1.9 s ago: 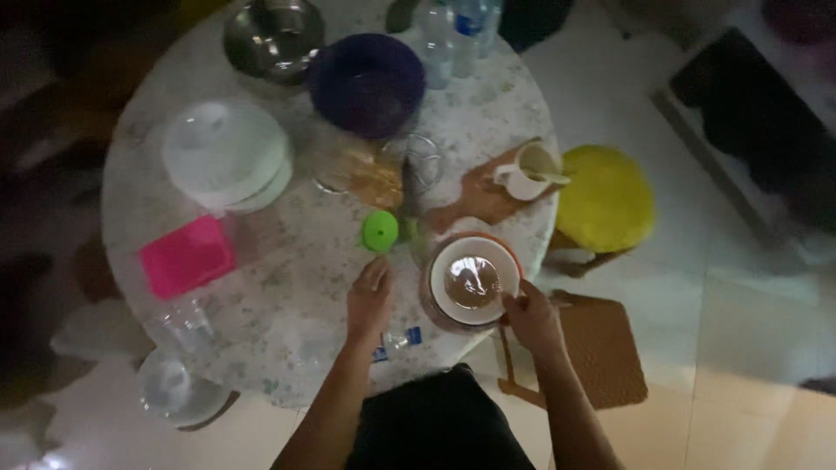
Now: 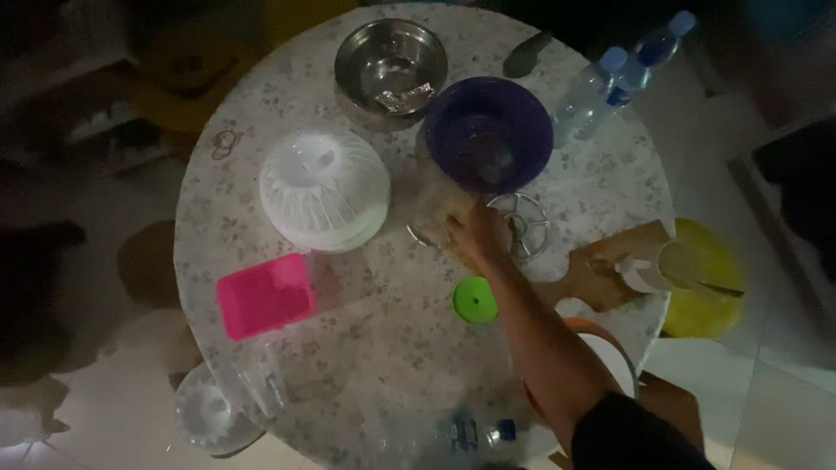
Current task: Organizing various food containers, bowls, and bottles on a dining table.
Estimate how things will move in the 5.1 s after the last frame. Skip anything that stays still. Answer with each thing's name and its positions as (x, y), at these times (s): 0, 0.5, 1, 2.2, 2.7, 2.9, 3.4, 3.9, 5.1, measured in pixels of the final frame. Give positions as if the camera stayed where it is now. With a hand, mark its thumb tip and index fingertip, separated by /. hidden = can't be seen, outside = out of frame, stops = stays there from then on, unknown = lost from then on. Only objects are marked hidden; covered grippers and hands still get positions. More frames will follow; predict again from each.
crumpled orange-stained plastic bag: (448, 211) (445, 216) (437, 221) (509, 388) outside outside outside outside outside
right hand: (446, 218)/(476, 193) (455, 217)/(469, 215) (454, 229)/(460, 234) (539, 452)/(539, 417) outside outside outside outside (490, 362)/(505, 347)

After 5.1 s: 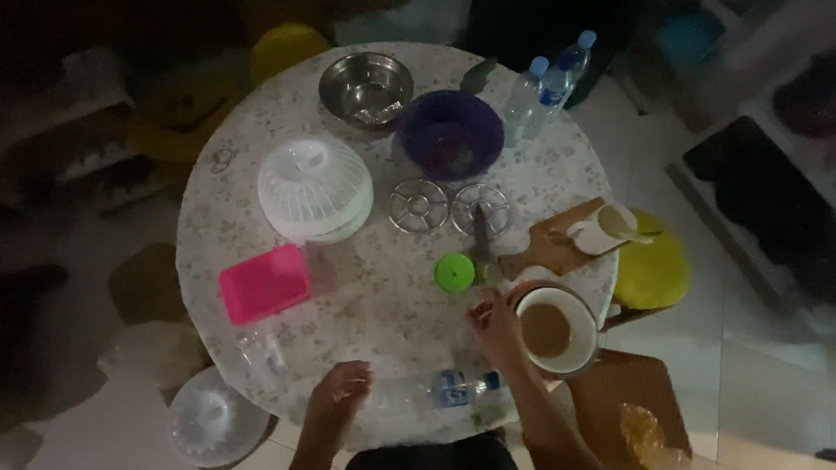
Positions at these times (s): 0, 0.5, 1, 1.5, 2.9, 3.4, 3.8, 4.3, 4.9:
small round green lid: (455, 272) (459, 273) (468, 268) (611, 296) (604, 304) (604, 286) (610, 281) (618, 267) (618, 267)
stack of white and orange bowls: (553, 329) (553, 329) (553, 329) (553, 329) (543, 325) (554, 316) (560, 313) (560, 303) (560, 303)
left hand: (368, 382)/(370, 370) (335, 379)/(339, 373) (365, 354)/(366, 355) (455, 343)/(452, 338) (505, 343)/(482, 330) (539, 324)/(525, 317) (545, 324)/(528, 315) (494, 290)/(480, 284) (444, 176)/(425, 178)
right hand: (473, 313)/(485, 301) (455, 286)/(472, 282) (476, 284)/(471, 296) (628, 318)/(631, 319) (608, 317)/(601, 314) (610, 307)/(605, 308) (622, 293)/(614, 304) (633, 302)/(639, 289) (523, 167)/(537, 159)

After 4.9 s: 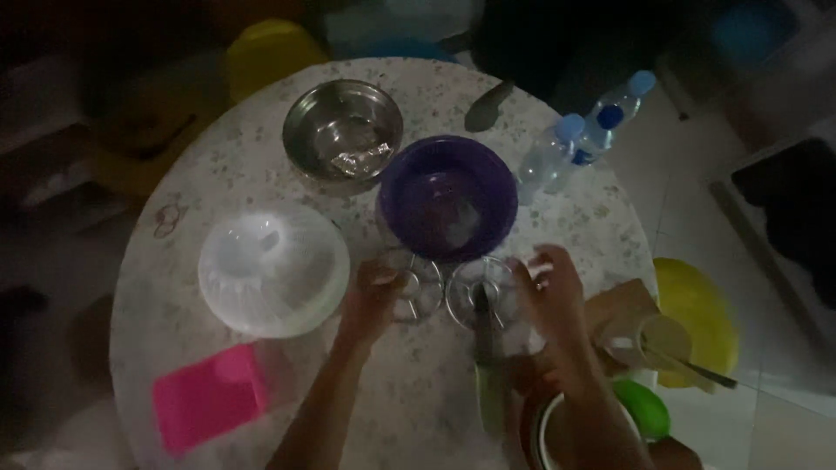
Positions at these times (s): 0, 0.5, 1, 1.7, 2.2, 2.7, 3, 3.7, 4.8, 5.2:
small round green lid: (640, 409) (640, 409) (640, 409) (640, 409) (640, 409) (633, 406) (668, 409) (635, 410) (581, 385) (559, 377)
stack of white and orange bowls: (564, 424) (564, 424) (564, 424) (564, 424) (564, 424) (560, 412) (587, 420) (564, 439) (533, 430) (524, 427)
purple plastic basin: (448, 198) (447, 187) (449, 204) (438, 398) (433, 416) (428, 435) (436, 425) (515, 436) (533, 433) (533, 435)
left hand: (408, 275)/(388, 264) (402, 187)/(373, 179) (389, 207)/(382, 205) (381, 434)/(368, 432) outside outside outside (472, 459)/(459, 443) (477, 440)/(456, 409) (479, 449)/(454, 405)
right hand: (515, 265)/(535, 250) (497, 192)/(519, 197) (513, 211)/(521, 223) (605, 438)/(616, 435) (602, 458)/(586, 433) (604, 457)/(587, 428) outside/(620, 450) outside/(610, 444) (569, 462)/(565, 422) (585, 456)/(590, 413)

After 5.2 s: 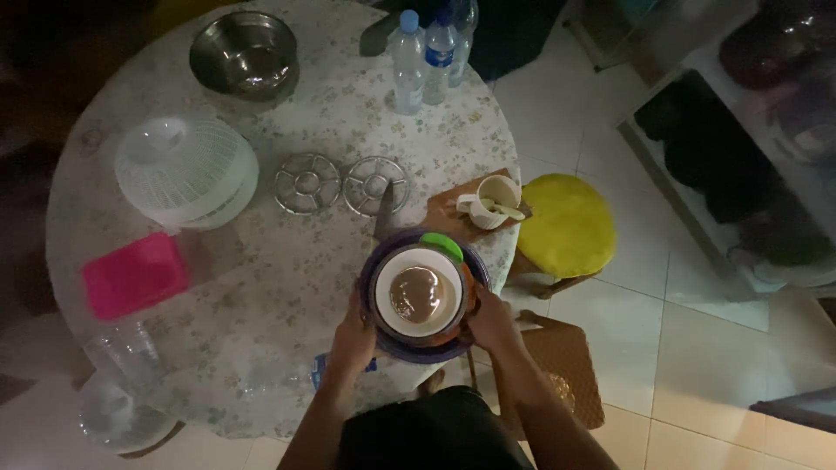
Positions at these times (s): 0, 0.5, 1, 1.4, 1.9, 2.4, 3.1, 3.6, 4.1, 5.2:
small round green lid: (441, 245) (437, 247) (448, 254) (449, 255) (457, 261) (461, 262) stops
purple plastic basin: (423, 295) (421, 295) (422, 296) (423, 295) (430, 297) (434, 299) (446, 302) (438, 294) stops
knife with green handle: (383, 215) (383, 215) (383, 215) (383, 215) (383, 215) (383, 215) (383, 215) (383, 215) (366, 219) (384, 225)
left hand: (374, 306)/(354, 276) (370, 312)/(352, 280) (374, 314)/(354, 284) (376, 310)/(353, 286) (382, 316)/(361, 285) (385, 317)/(366, 283) (368, 295)/(356, 282) (347, 276)/(335, 264) (312, 267)/(305, 254) (335, 272)/(330, 258)
right hand: (470, 311)/(477, 280) (468, 315)/(472, 301) (470, 307)/(479, 301) (470, 305)/(479, 300) (480, 304)/(485, 305) (486, 314)/(496, 306) (505, 320)/(500, 322) (431, 268)/(438, 257) (349, 255)/(366, 234) (376, 257)/(395, 257)

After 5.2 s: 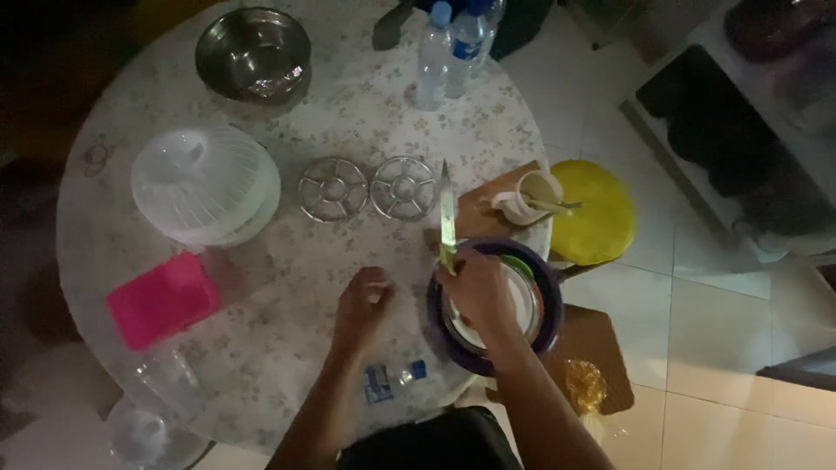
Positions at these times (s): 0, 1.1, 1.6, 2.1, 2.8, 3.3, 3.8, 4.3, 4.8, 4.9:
knife with green handle: (447, 235) (497, 305) (501, 302) (507, 306) stops
white domed food cover: (205, 184) (205, 184) (205, 184) (205, 184) (205, 184) (205, 184) (199, 176) (209, 178) (269, 166) (301, 182)
left hand: (391, 286)/(383, 271) (424, 370)/(409, 352) (350, 405)/(343, 392) (245, 423)/(251, 415) (225, 423)/(226, 412) (190, 379)/(194, 372) (105, 296)/(122, 293) (108, 221)/(126, 223) (133, 186)/(141, 175) (147, 180)/(150, 162)
right hand: (439, 269)/(454, 267) (512, 338)/(524, 331) (494, 351)/(509, 356) (393, 365)/(406, 373) (302, 316)/(316, 316) (186, 199)/(190, 171) (177, 165)/(178, 134) (189, 166)/(187, 152) (250, 163)/(257, 149) (276, 177)/(289, 167)

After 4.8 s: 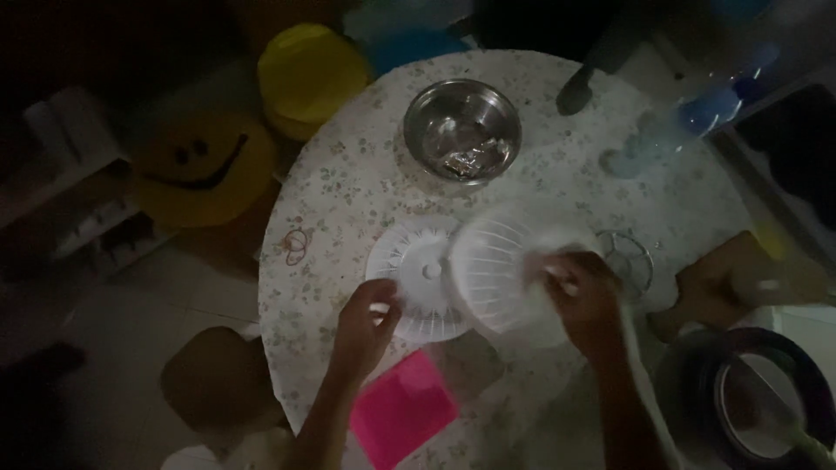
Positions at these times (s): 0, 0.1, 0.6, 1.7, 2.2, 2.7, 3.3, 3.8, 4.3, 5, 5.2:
white domed food cover: (529, 272) (562, 287) (580, 371) (567, 387) (579, 409) (636, 395) (670, 381) (693, 376) (654, 398) (559, 408) (556, 408)
white domed food cover: (421, 277) (421, 277) (435, 278) (308, 373) outside outside (537, 452) (556, 427) (556, 429) hidden hidden
left hand: (397, 302)/(391, 284) (410, 293)/(403, 270) (440, 290)/(454, 264) (290, 363)/(283, 344) outside (528, 469)/(525, 451) (523, 435)/(516, 419) (563, 416)/(558, 398) (565, 419)/(562, 403) (378, 314)/(369, 305) (384, 307)/(378, 300)
right hand: (544, 281)/(547, 264) (571, 295)/(579, 282) (599, 381)/(599, 368) (589, 404)/(590, 389) (603, 428)/(607, 408) (671, 421)/(669, 403) (732, 416)/(721, 394) (769, 408)/(766, 386) (714, 429)/(713, 405) (591, 421)/(587, 407) (580, 419)/(588, 400)

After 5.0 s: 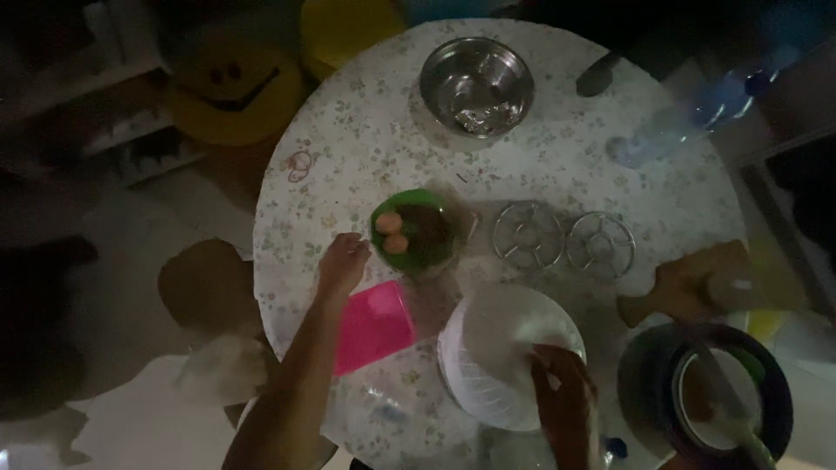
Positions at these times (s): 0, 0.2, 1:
left hand: (365, 242)/(359, 235) (372, 238)/(368, 233) (378, 247)/(376, 243)

